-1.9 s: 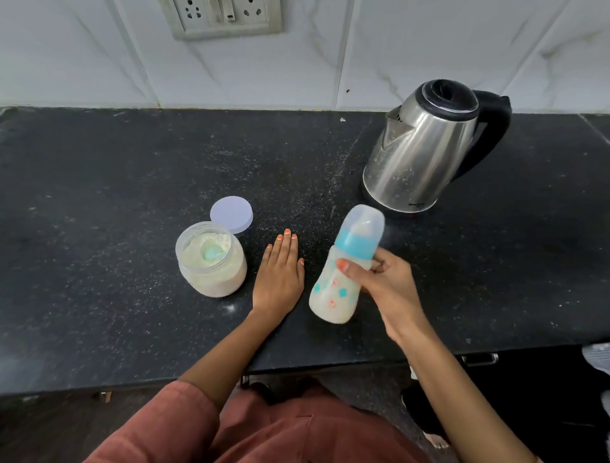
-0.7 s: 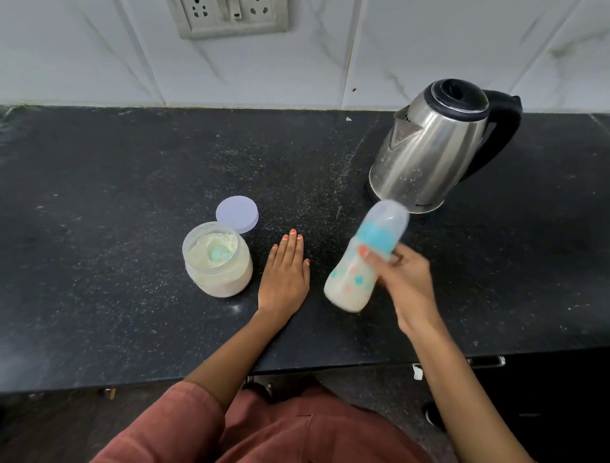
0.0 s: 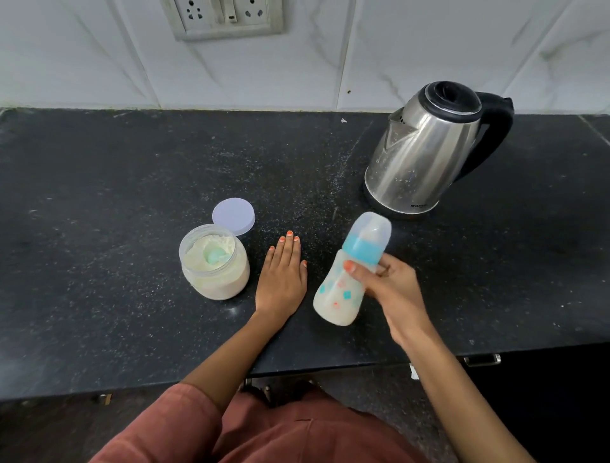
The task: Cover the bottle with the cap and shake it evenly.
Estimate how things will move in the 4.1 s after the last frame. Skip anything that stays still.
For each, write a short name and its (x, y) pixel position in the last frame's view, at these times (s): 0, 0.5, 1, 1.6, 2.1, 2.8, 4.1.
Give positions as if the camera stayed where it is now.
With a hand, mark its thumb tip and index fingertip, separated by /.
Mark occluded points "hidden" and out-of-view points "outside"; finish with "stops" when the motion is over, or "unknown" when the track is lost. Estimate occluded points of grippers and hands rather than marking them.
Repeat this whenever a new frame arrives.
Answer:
baby bottle with blue collar and clear cap: (352, 269) (374, 248) (391, 236) (357, 259) (401, 233) (392, 232) (369, 253)
right hand: (345, 264)/(352, 250) (369, 241)/(374, 227) (389, 225)/(389, 220) (350, 254)/(358, 238) (403, 220)/(403, 216) (396, 218)/(394, 211) (367, 240)/(369, 232)

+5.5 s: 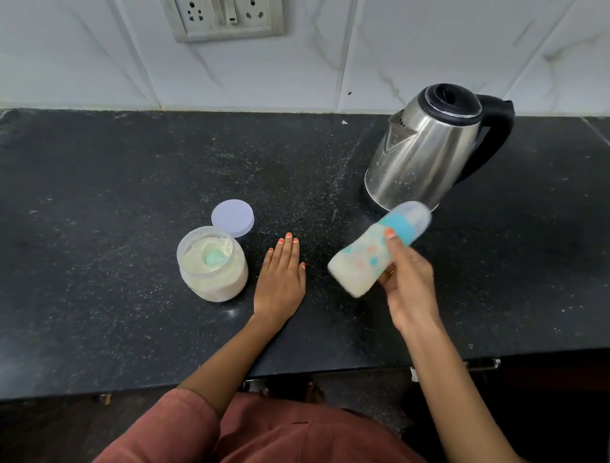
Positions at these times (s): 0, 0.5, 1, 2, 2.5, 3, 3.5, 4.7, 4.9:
baby bottle with blue collar and clear cap: (378, 249) (378, 252) (427, 233) (409, 230) (364, 256) (383, 246) (382, 243) (361, 262) (400, 237)
left hand: (302, 261)/(293, 237) (301, 260)/(292, 238) (301, 261)/(293, 237) (301, 261)/(292, 238) (299, 265)/(290, 250) (300, 265)/(290, 248) (303, 262)/(292, 239) stops
right hand: (384, 233)/(380, 230) (409, 230)/(369, 226) (434, 219)/(427, 213) (423, 214)/(412, 216) (369, 238)/(366, 234) (392, 228)/(386, 228) (386, 228)/(382, 223) (365, 243)/(364, 238) (406, 221)/(402, 219)

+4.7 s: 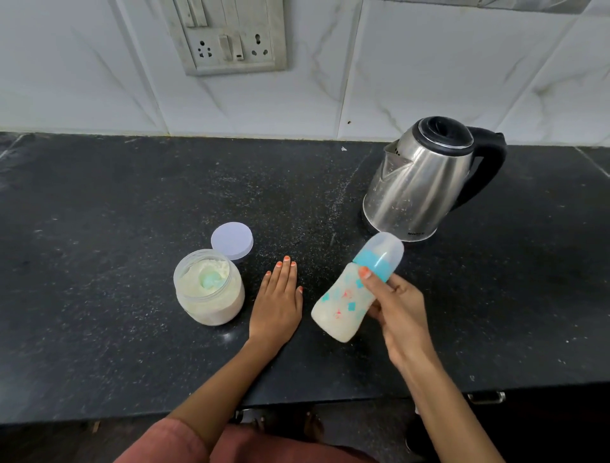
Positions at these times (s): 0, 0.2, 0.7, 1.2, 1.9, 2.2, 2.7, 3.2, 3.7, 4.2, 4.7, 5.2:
baby bottle with blue collar and clear cap: (357, 287) (396, 263) (343, 294) (397, 267) (397, 262) (364, 282) (392, 261) (352, 283) (357, 272) (337, 219) (323, 199) (322, 199)
left hand: (301, 287)/(292, 261) (300, 286)/(292, 260) (297, 291)/(289, 277) (298, 287)/(290, 269) (300, 287)/(293, 259) stops
right hand: (361, 269)/(360, 264) (402, 247)/(398, 245) (347, 274)/(344, 270) (409, 249)/(402, 247) (406, 245)/(403, 242) (366, 267)/(369, 260) (395, 246)/(394, 244) (353, 270)/(353, 258) (347, 267)/(360, 252) (319, 221)/(343, 201) (308, 204)/(330, 183) (310, 210)/(328, 190)

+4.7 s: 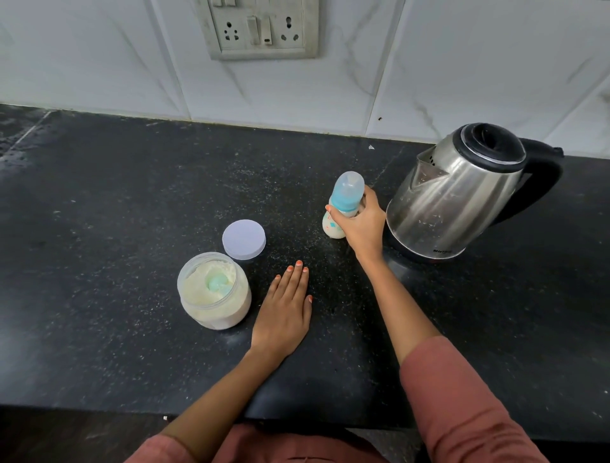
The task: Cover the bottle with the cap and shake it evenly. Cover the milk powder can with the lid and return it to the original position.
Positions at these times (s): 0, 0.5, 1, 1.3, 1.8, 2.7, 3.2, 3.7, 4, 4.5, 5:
round lavender jar lid: (244, 239) (244, 239) (244, 239) (244, 239) (243, 237) (247, 218) (204, 277) (208, 277) stops
left hand: (310, 295)/(304, 267) (310, 295)/(303, 269) (306, 302)/(309, 282) (274, 309)/(280, 288) (219, 324)/(188, 254) (223, 325)/(206, 260) (220, 326)/(198, 261) (221, 326)/(199, 261) (222, 326)/(198, 259) (222, 326)/(200, 259) (223, 326)/(205, 261)
right hand: (327, 209)/(352, 187) (328, 215)/(350, 195) (337, 267)/(338, 253) (294, 290)/(295, 269) (242, 255)/(246, 221) (234, 237)/(227, 196) (193, 302)/(173, 249) (179, 300)/(191, 247) (185, 314)/(180, 236) (175, 295)/(206, 246) (205, 306)/(172, 262)

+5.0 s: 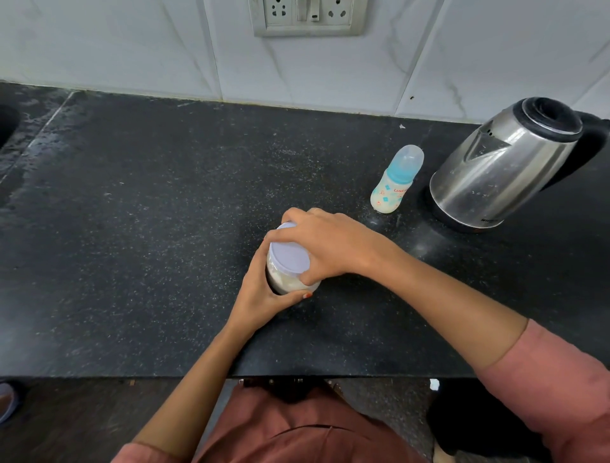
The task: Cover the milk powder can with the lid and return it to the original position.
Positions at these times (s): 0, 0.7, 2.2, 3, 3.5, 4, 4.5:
clear milk powder jar: (294, 264) (294, 265) (297, 263) (298, 238) (297, 180) (296, 175) (296, 174)
round lavender jar lid: (295, 247) (296, 248) (300, 248) (300, 222) (299, 160) (298, 154) (298, 153)
left hand: (311, 292)/(282, 234) (311, 292)/(284, 234) (313, 294)/(284, 233) (301, 272)/(283, 218) (299, 203)/(285, 163) (296, 200)/(280, 162) (293, 192)/(273, 161)
right hand: (301, 273)/(263, 233) (298, 275)/(264, 236) (299, 278)/(283, 217) (295, 276)/(308, 221) (298, 211)/(310, 168) (300, 203)/(312, 162) (313, 196)/(319, 175)

